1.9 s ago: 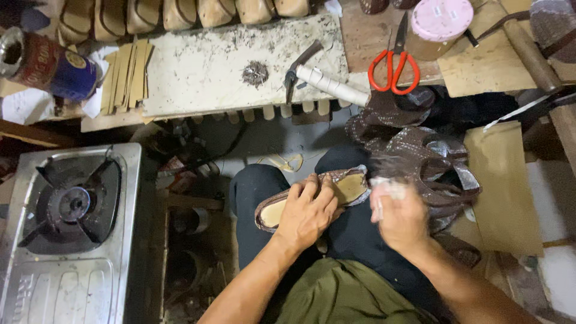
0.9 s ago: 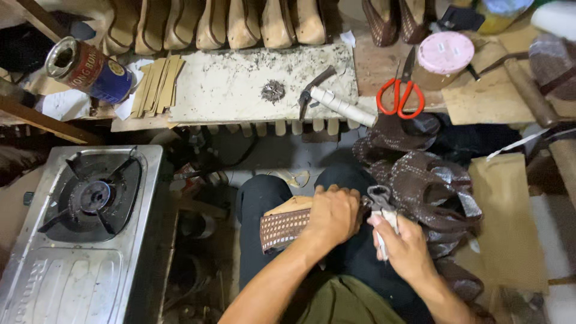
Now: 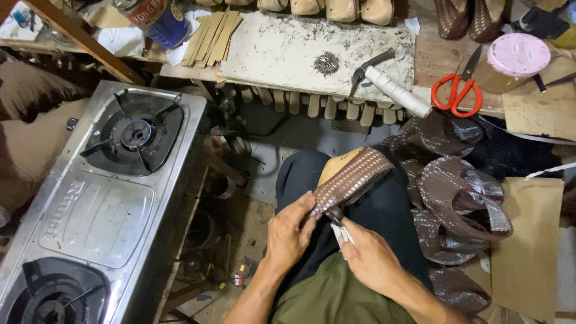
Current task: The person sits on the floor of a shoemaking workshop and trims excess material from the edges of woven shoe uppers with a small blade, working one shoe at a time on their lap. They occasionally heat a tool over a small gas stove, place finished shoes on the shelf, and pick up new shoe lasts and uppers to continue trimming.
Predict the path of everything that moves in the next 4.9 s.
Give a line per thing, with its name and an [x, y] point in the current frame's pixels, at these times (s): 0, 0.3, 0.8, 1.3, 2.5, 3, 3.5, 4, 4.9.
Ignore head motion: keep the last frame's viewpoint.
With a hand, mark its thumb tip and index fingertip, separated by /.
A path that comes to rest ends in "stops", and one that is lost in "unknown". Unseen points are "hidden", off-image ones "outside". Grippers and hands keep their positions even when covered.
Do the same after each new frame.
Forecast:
brown woven shoe on wooden last: [347, 183] [348, 182] [347, 170] [355, 167] [368, 214] [354, 203] [364, 210] [358, 209] [366, 215]
lasting pliers with white-wrapped handles: [341, 229] [339, 229] [336, 212] [351, 201] [392, 201] [382, 200] [394, 194] [394, 204] [396, 206]
left hand: [314, 217]/[311, 199] [314, 215]/[311, 199] [316, 200]/[317, 182] [322, 190]/[323, 168] [376, 208]/[369, 166] [361, 182]/[363, 161] [374, 200]/[368, 167] [371, 185]/[370, 163] [378, 192]/[375, 168]
right hand: [343, 238]/[333, 219] [334, 232]/[334, 208] [341, 225]/[342, 210] [340, 203]/[344, 200] [414, 218]/[392, 189] [383, 212]/[382, 186] [415, 208]/[396, 182] [391, 217]/[386, 195] [399, 224]/[398, 189]

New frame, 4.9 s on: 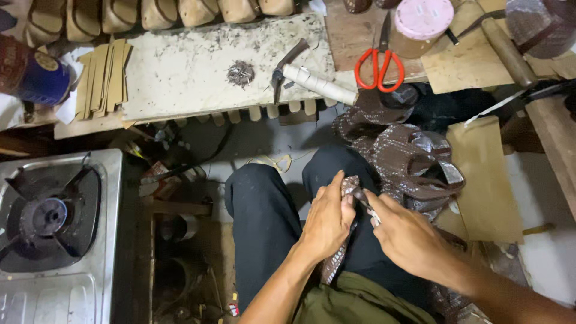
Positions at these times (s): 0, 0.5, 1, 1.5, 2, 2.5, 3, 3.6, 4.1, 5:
brown woven shoe on wooden last: [343, 227] [342, 230] [342, 235] [346, 244] [338, 246] [331, 232] [323, 208] [318, 213] [342, 238] [318, 228]
lasting pliers with white-wrapped handles: [369, 209] [367, 214] [360, 225] [373, 233] [363, 240] [406, 233] [388, 205] [352, 196] [389, 224] [357, 220]
left hand: [347, 201]/[338, 173] [345, 194]/[343, 176] [341, 199]/[342, 180] [346, 226]/[346, 195] [338, 211]/[342, 196] [311, 182]/[328, 176] [298, 158]/[324, 166] [297, 169]/[322, 167] [331, 209]/[345, 197] [298, 225]/[301, 188]
right hand: [378, 227]/[366, 190] [365, 226]/[362, 194] [361, 235]/[361, 206] [376, 249]/[373, 244] [363, 247]/[368, 247] [401, 240]/[391, 217] [347, 193]/[350, 184] [351, 207]/[356, 216] [396, 235]/[390, 236] [367, 228]/[337, 192]

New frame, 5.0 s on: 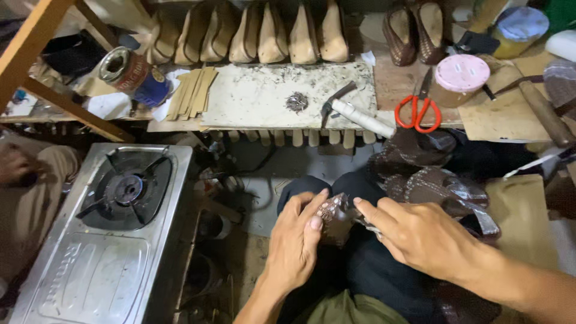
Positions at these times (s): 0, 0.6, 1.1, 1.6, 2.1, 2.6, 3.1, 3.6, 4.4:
brown woven shoe on wooden last: [333, 221] [337, 241] [346, 253] [338, 245] [333, 245] [333, 245] [332, 246] [333, 249] [331, 254]
lasting pliers with white-wrapped handles: [369, 225] [347, 247] [372, 253] [356, 257] [353, 257] [358, 268] [351, 275] [342, 272] [338, 293]
left hand: [316, 213]/[324, 187] [330, 239]/[332, 218] [349, 273]/[341, 237] [326, 251]/[326, 222] [323, 261]/[325, 225] [327, 271]/[327, 237] [321, 267]/[320, 240] [319, 265]/[317, 239] [317, 282]/[316, 259]
right hand: [378, 235]/[355, 197] [356, 265]/[354, 230] [409, 293]/[373, 255] [360, 277]/[350, 243] [360, 278]/[343, 240] [377, 294]/[352, 254] [349, 295]/[341, 271] [344, 287]/[337, 252] [344, 313]/[339, 277]

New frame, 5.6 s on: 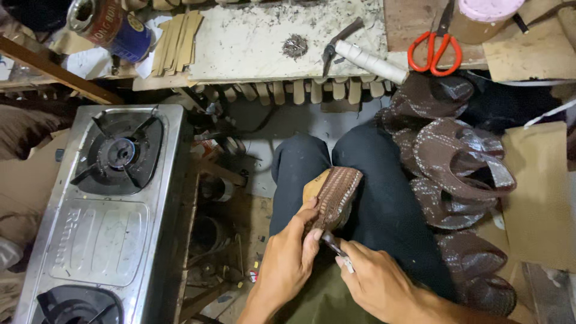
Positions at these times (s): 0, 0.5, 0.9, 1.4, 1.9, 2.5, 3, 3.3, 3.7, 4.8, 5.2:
brown woven shoe on wooden last: [333, 200] [323, 186] [320, 201] [344, 156] [339, 158] [343, 152] [343, 151] [343, 151] [341, 151] [339, 157] [342, 166]
lasting pliers with white-wrapped handles: [341, 255] [332, 234] [363, 244] stops
hammer with white-wrapped handle: [362, 59] [362, 59] [362, 59] [353, 40] [388, 193] [518, 165] [413, 135] [476, 131] [420, 166] [393, 153] [392, 171]
left hand: [312, 232]/[313, 212] [292, 202]/[291, 182] [308, 166]/[304, 162] [363, 100]/[365, 96] [349, 101]/[357, 104] [329, 89]/[358, 102] [331, 82]/[362, 100] [329, 81]/[362, 99] [320, 77]/[362, 91] [316, 77]/[345, 77] [333, 87]/[357, 89]
right hand: [339, 258]/[339, 249] [324, 236]/[333, 235] [361, 200]/[365, 188] [342, 20]/outside [379, 177]/[382, 169] [448, 146]/[435, 136] [385, 117]/[395, 107] [421, 104]/[421, 86] [390, 153]/[392, 148] [389, 145]/[391, 129] [381, 169]/[392, 156]

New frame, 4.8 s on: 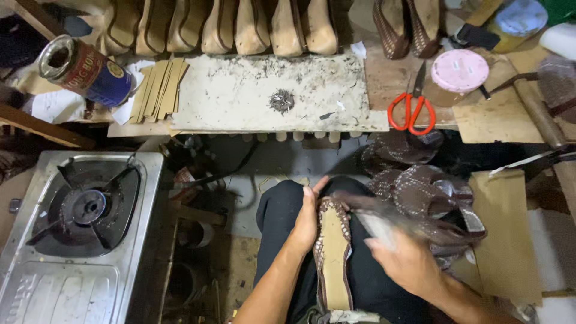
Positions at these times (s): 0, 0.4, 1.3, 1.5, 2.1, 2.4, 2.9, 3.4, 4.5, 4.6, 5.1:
brown woven shoe on wooden last: [333, 254] [336, 263] [327, 262] [334, 261] [343, 255] [341, 265] [351, 253] [343, 272] [369, 305] stops
lasting pliers with white-wrapped handles: [349, 318] [349, 318] [349, 318] [347, 323] outside outside stops
hammer with white-wrapped handle: [380, 227] [379, 241] [360, 132] stops
left hand: [309, 174]/[335, 164] [326, 183]/[348, 178] [316, 192]/[335, 189] [323, 205]/[333, 195] [303, 206]/[309, 190] [295, 214]/[302, 198] [281, 204]/[302, 182] [298, 210]/[326, 222] [374, 303]/[364, 248] [376, 300]/[366, 249] [377, 291]/[366, 249]
right hand: [382, 243]/[383, 223] [374, 258]/[383, 242] [346, 292]/[349, 282] outside/[346, 314] [371, 284]/[375, 268] [379, 268]/[383, 266] [376, 295]/[376, 252] [357, 302]/[374, 267] [384, 280]/[380, 258] [391, 284]/[384, 264] [384, 268]/[385, 257]

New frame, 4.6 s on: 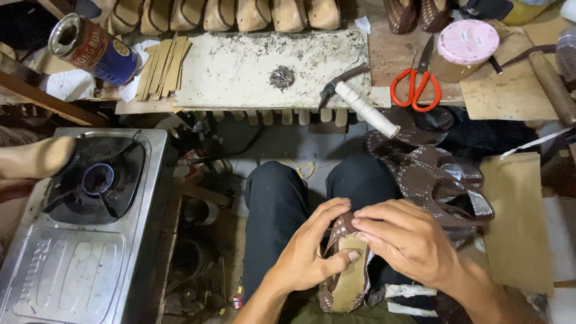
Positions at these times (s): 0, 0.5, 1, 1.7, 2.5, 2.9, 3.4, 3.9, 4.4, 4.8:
brown woven shoe on wooden last: [346, 263] [347, 264] [327, 251] [342, 279] [317, 250] [303, 239] [300, 227] [301, 233] [320, 255] [316, 251]
lasting pliers with white-wrapped handles: [402, 299] [402, 299] [391, 311] [377, 262] [334, 215] [330, 180] [266, 72] [311, 196] [338, 225] [327, 230]
left hand: [352, 256]/[346, 209] [354, 248]/[346, 210] [328, 227]/[318, 190] [352, 259]/[341, 214] [319, 221]/[313, 193] [296, 205]/[294, 185] [299, 206]/[292, 179] [299, 208]/[290, 182] [321, 227]/[312, 196] [317, 223]/[309, 193]
right hand: [367, 241]/[360, 220] [361, 226]/[362, 213] [385, 313]/[376, 285] [404, 276]/[377, 230] [370, 232]/[349, 203] [372, 192]/[359, 181] [298, 89]/[303, 84] [336, 211]/[336, 216] [347, 234]/[358, 247] [336, 237]/[339, 238]

